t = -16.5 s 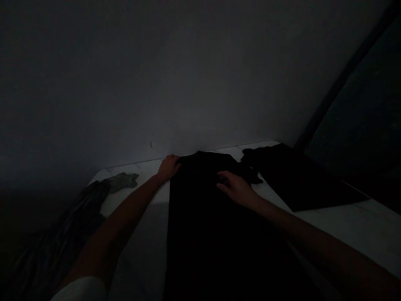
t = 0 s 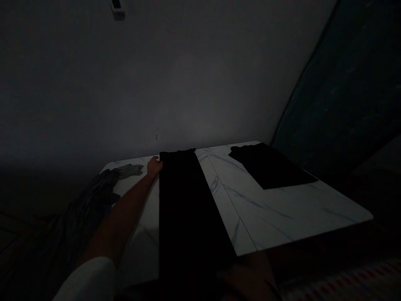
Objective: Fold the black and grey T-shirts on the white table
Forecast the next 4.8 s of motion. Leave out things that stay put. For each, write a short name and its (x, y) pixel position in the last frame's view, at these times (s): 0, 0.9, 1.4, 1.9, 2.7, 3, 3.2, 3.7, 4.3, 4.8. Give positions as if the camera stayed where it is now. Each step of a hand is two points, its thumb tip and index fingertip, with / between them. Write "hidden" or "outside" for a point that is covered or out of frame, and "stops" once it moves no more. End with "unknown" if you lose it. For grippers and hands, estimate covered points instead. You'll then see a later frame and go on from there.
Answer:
black T-shirt: (189, 213) (186, 197) (186, 197) (186, 197) (190, 210) (191, 214) (193, 215) (190, 213) (191, 217) (191, 217)
left hand: (165, 160)/(159, 159) (164, 158)/(158, 161) (162, 155)/(159, 158) (180, 155)/(177, 154) (169, 198)/(159, 206) (163, 199)/(157, 205) (165, 205)/(158, 208) outside/(159, 291) outside outside
right hand: (224, 280)/(216, 262) (190, 153)/(194, 154) (194, 150)/(197, 153) (196, 156)/(199, 157) (208, 197)/(218, 201) (212, 196)/(218, 200) (210, 200)/(218, 201) (240, 274)/(239, 266) (245, 278)/(243, 271) (236, 290)/(237, 279)

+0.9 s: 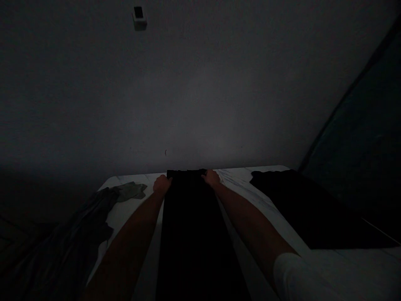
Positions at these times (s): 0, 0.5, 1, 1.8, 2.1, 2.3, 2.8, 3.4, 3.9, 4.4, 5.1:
black T-shirt: (194, 232) (195, 233) (195, 232) (201, 265) (203, 271) (205, 276) (202, 271) (202, 279) (202, 275) (201, 287) (195, 226)
left hand: (171, 178)/(164, 181) (170, 175)/(166, 177) (190, 177)/(187, 174) (174, 245)/(159, 250) (166, 246)/(158, 250) (169, 257)/(158, 256) outside outside outside unknown
right hand: (202, 175)/(206, 176) (207, 171)/(210, 174) (209, 178)/(213, 179) (228, 250)/(240, 255) (233, 249)/(241, 254) (231, 257)/(242, 258) outside outside outside outside (199, 177)/(198, 175)

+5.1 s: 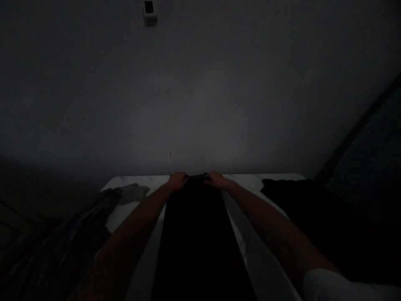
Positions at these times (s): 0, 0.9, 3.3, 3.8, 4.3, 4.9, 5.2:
black T-shirt: (199, 236) (198, 234) hidden hidden outside (201, 243) (200, 244)
left hand: (190, 178)/(187, 178) (189, 194)/(185, 191) unknown

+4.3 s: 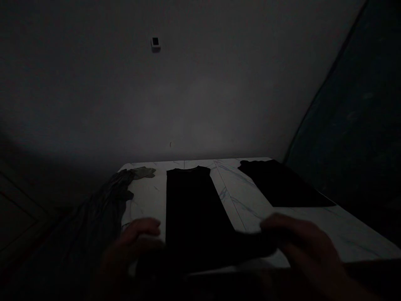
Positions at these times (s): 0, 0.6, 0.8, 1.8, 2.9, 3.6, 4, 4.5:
black T-shirt: (196, 227) (194, 201) (194, 202) (194, 200) (192, 198) stops
left hand: (156, 234)/(158, 225) (173, 170)/(170, 174) (174, 171)/(171, 173) (171, 175)/(168, 175) (189, 186)/(187, 179) (176, 174)/(169, 171) (197, 186)/(198, 180) (185, 222)/(190, 207)
right hand: (265, 241)/(255, 231) (202, 168)/(204, 169) (203, 168)/(204, 168) (204, 170)/(205, 167) (191, 184)/(193, 176) (208, 182)/(213, 179) (199, 197)/(201, 185) (210, 217)/(212, 202)

